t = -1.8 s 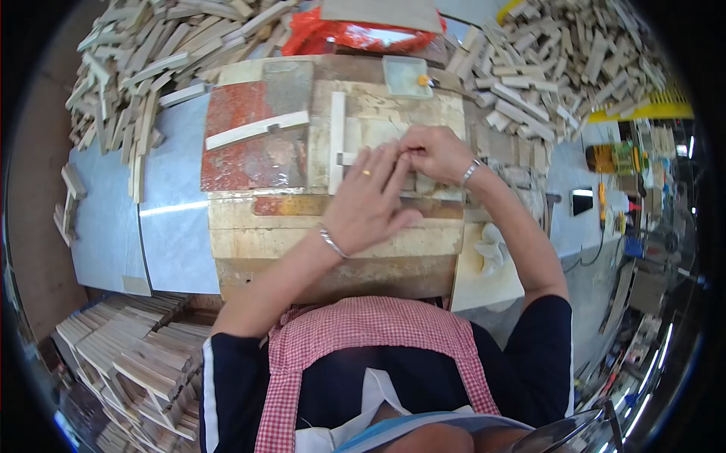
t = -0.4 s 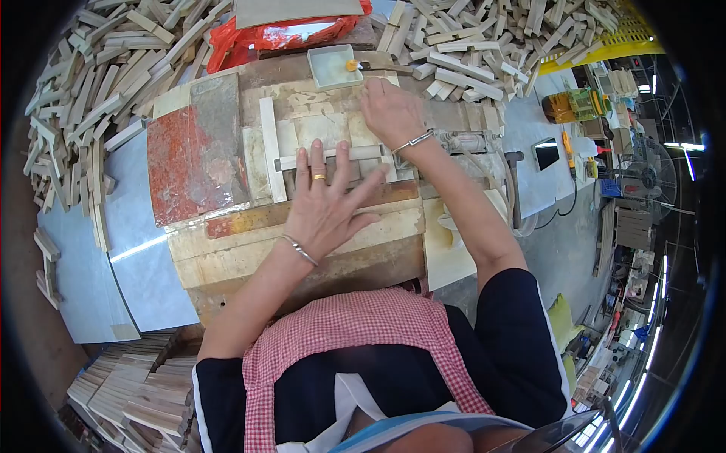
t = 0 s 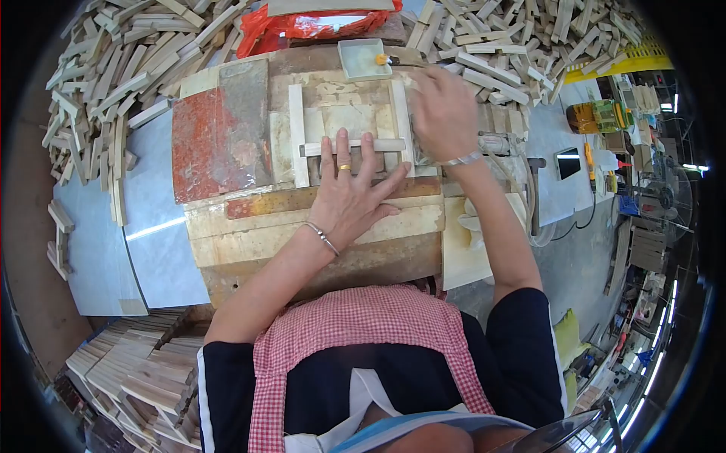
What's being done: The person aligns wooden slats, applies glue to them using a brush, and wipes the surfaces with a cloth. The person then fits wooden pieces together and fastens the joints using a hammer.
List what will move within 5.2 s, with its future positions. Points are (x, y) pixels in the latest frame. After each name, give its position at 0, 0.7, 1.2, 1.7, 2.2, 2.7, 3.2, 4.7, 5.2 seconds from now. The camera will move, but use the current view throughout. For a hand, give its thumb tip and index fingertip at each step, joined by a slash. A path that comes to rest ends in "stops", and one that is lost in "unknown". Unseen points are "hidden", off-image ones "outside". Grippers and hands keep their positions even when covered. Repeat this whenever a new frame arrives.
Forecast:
H-shaped wooden frame: (353, 146) (327, 146) (348, 147) (345, 146) (348, 146) (319, 149) (312, 150) (374, 145) (349, 145)
notched wooden side slat: (403, 127) (387, 111) stops
white cloth: (471, 224) hidden hidden hidden hidden hidden hidden (293, 146) (495, 201)
left hand: (394, 209)/(410, 164) (390, 207)/(399, 168) (389, 207)/(401, 165) (390, 210)/(402, 168) (389, 208)/(402, 165) (389, 207)/(394, 169) (387, 211)/(391, 173) (380, 200)/(371, 161) (364, 160)/(361, 137)
right hand: (419, 93)/(415, 79) (345, 136)/(336, 123) (296, 99)/(281, 69) (291, 99)/(290, 85) (349, 108)/(341, 97) (320, 150)/(315, 142) (322, 150)/(312, 140) (294, 168)/(282, 160) (486, 194)/(485, 182)

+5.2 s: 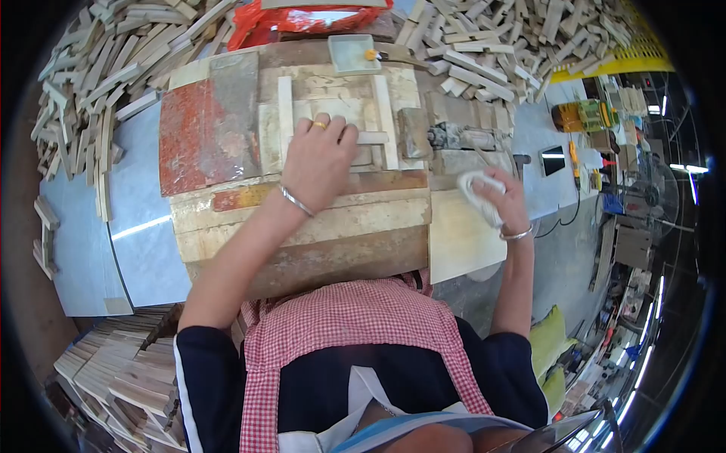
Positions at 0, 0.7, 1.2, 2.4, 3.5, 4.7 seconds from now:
H-shaped wooden frame: (338, 137) (264, 157) (333, 141) (341, 138) stops
notched wooden side slat: (386, 122) (325, 163) (383, 142) (389, 124) stops
white cloth: (481, 195) (466, 221) (465, 218) (432, 164) (477, 216) (477, 216)
claw hammer: (521, 166) (521, 166) (521, 166) (521, 166) (521, 166) (489, 128)
left hand: (352, 152)/(350, 129) (263, 176)/(256, 168) (323, 146)/(339, 130) (377, 195)/(350, 135) (371, 196)/(363, 139) (372, 194)/(365, 131)
right hand: (472, 187)/(472, 176) (458, 230)/(467, 205) (462, 226)/(468, 205) (427, 172)/(429, 148) (516, 204)/(528, 188) (485, 184)/(496, 151)

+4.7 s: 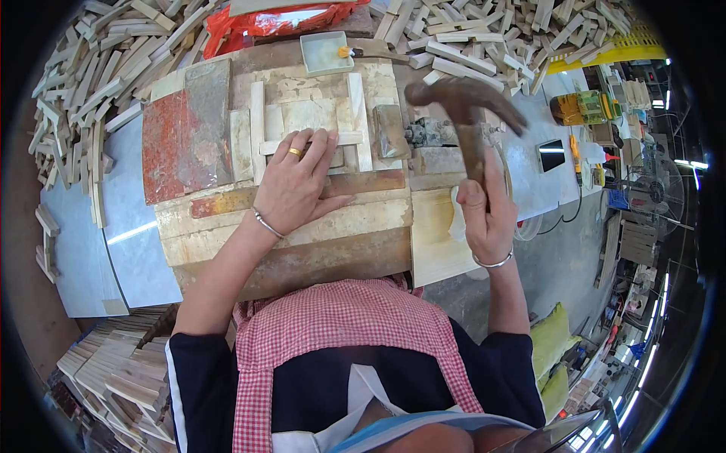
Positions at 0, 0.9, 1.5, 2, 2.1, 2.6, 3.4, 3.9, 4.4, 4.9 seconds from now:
H-shaped wooden frame: (311, 140) (309, 142) (310, 142) (307, 143) (307, 143) (326, 110) (286, 101) (283, 100) (278, 104) (276, 104)
notched wooden side slat: (360, 121) (360, 121) (360, 121) (360, 121) (360, 121) (372, 119) (319, 124) (316, 126) (309, 128) (306, 129)
claw hammer: (467, 122) (344, 106) (396, 107) (449, 138) (451, 142) (479, 154) (471, 135) (383, 50) (331, 58) (342, 47)
left hand: (344, 197)/(331, 133) (345, 199)/(326, 147) (343, 201)/(322, 145) (263, 170)/(240, 160) (266, 167)/(247, 162) (272, 101)/(259, 83) (256, 100)/(258, 58) (256, 93)/(242, 70) (254, 97)/(230, 72) (251, 98)/(229, 75)
right hand: (462, 184)/(474, 147) (357, 176)/(354, 125) (411, 171)/(416, 128) (453, 190)/(461, 159) (455, 193)/(459, 164) (479, 205)/(483, 177) (475, 199)/(483, 157) (431, 140)/(434, 73) (390, 134)/(380, 75) (404, 134)/(398, 66)

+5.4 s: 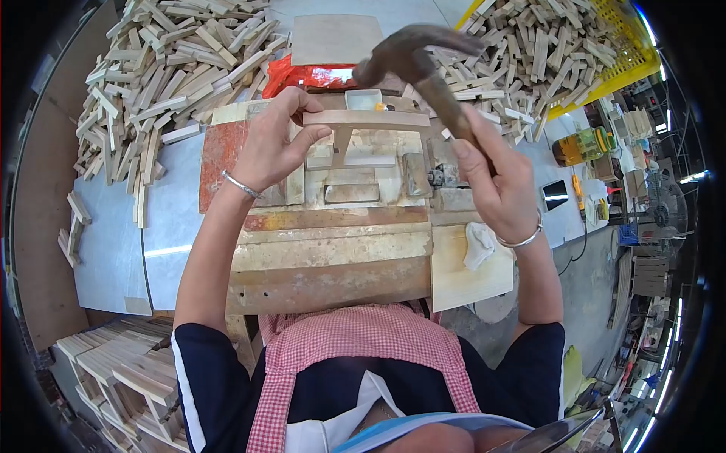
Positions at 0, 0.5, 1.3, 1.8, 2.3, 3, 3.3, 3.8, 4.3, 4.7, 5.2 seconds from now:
H-shaped wooden frame: (344, 139) (346, 116) (354, 166) (350, 179) (352, 179) (324, 131) (304, 154) (337, 149) (356, 159) (371, 148) (357, 136)
notched wooden side slat: (365, 160) (397, 131) (396, 158) (390, 165) (390, 165) (345, 188) (338, 214) (379, 176) (396, 163) (410, 132) (363, 117)
claw hammer: (429, 79) (529, 151) (501, 208) (494, 200) (527, 222) (526, 226) (521, 215) (521, 215) (520, 216) (522, 215) (551, 175)
left hand: (326, 130)/(311, 111) (290, 101)/(285, 105) (375, 178)/(372, 158) (380, 226)/(356, 176) (326, 238)/(316, 214) (309, 118)/(329, 116) (285, 144)/(314, 128) (324, 142)/(340, 136) (364, 166)/(367, 154) (376, 156)/(378, 143) (380, 147)/(371, 125)
right hand: (451, 154)/(451, 115) (527, 208)/(534, 177) (503, 248)/(504, 226) (495, 239)/(497, 220) (521, 255)/(525, 240) (522, 250)/(531, 241) (520, 237)/(528, 227) (519, 237)/(527, 226) (519, 239)/(527, 228) (522, 236)/(530, 226) (543, 213)/(543, 197)

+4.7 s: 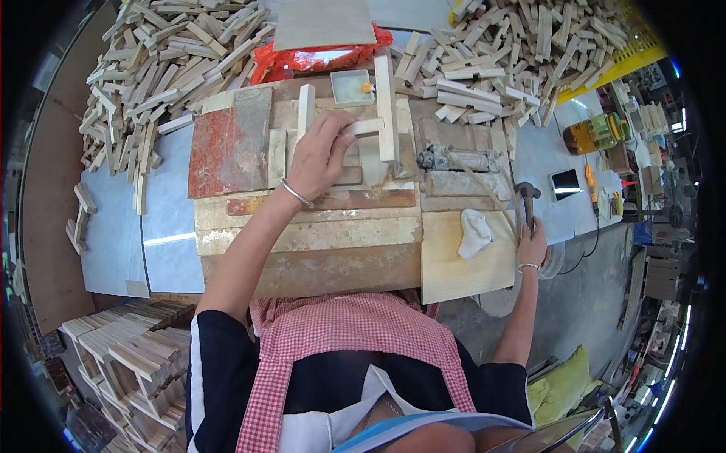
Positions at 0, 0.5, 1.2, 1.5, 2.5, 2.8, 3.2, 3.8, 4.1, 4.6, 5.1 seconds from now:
H-shaped wooden frame: (346, 128) (334, 116) (344, 117) (344, 115) (350, 138) (337, 156) stops
notched wooden side slat: (386, 109) (338, 96) (345, 99) (345, 99) (391, 128) (378, 147) (371, 141) stops
claw hammer: (528, 204) (553, 157) (417, 94) (440, 75) (510, 184) (502, 187) (445, 156) (396, 164) (324, 153) (493, 134) (533, 200)
left hand: (351, 136)/(352, 122) (356, 127)/(348, 104) (362, 130)/(356, 110) (362, 131)/(356, 110) (354, 144)/(361, 134) (353, 174)/(352, 151) (366, 210)/(345, 156) (364, 214)/(342, 160) (361, 213)/(341, 163) (361, 211)/(342, 159) (323, 190)/(300, 146)
right hand: (527, 227)/(536, 216) (543, 200)/(544, 183) (456, 147)/(461, 110) (457, 148)/(459, 106) (510, 231)/(515, 209) (501, 232)/(504, 212) (451, 209)/(458, 181) (411, 203)/(414, 178) (347, 185)/(346, 156) (491, 180)/(496, 160) (528, 220)/(537, 213)

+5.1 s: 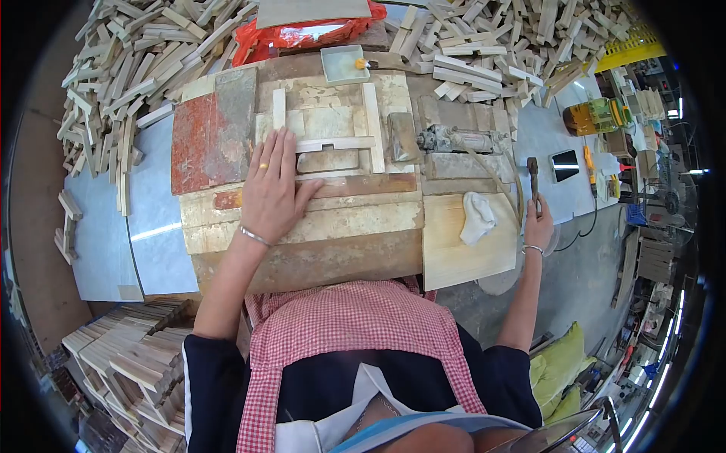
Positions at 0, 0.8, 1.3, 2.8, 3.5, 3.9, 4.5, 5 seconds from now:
H-shaped wooden frame: (328, 144) (329, 138) (211, 155) (123, 387) hidden hidden hidden hidden
notched wooden side slat: (373, 127) (373, 129) (242, 99) hidden hidden hidden hidden hidden
pale wooden slat: hidden hidden hidden hidden (123, 146) (120, 144) (171, 143) (209, 140)
pale wooden slat: hidden hidden hidden hidden (128, 98) (120, 104) (204, 102) (205, 117)
left hand: (317, 178)/(289, 131) (338, 148)/(327, 131) (246, 171)/(219, 149) (153, 402)/(137, 396) (127, 161)/(122, 164) (129, 160)/(117, 162) (172, 163)/(169, 171) (224, 146)/(234, 155)
right hand: (530, 202)/(538, 195) (533, 200)/(537, 189) (500, 183)/(498, 166) (416, 178)/(409, 168) (238, 91)/(234, 86) (143, 104)/(134, 92) (232, 101)/(234, 94) (236, 113)/(232, 108)

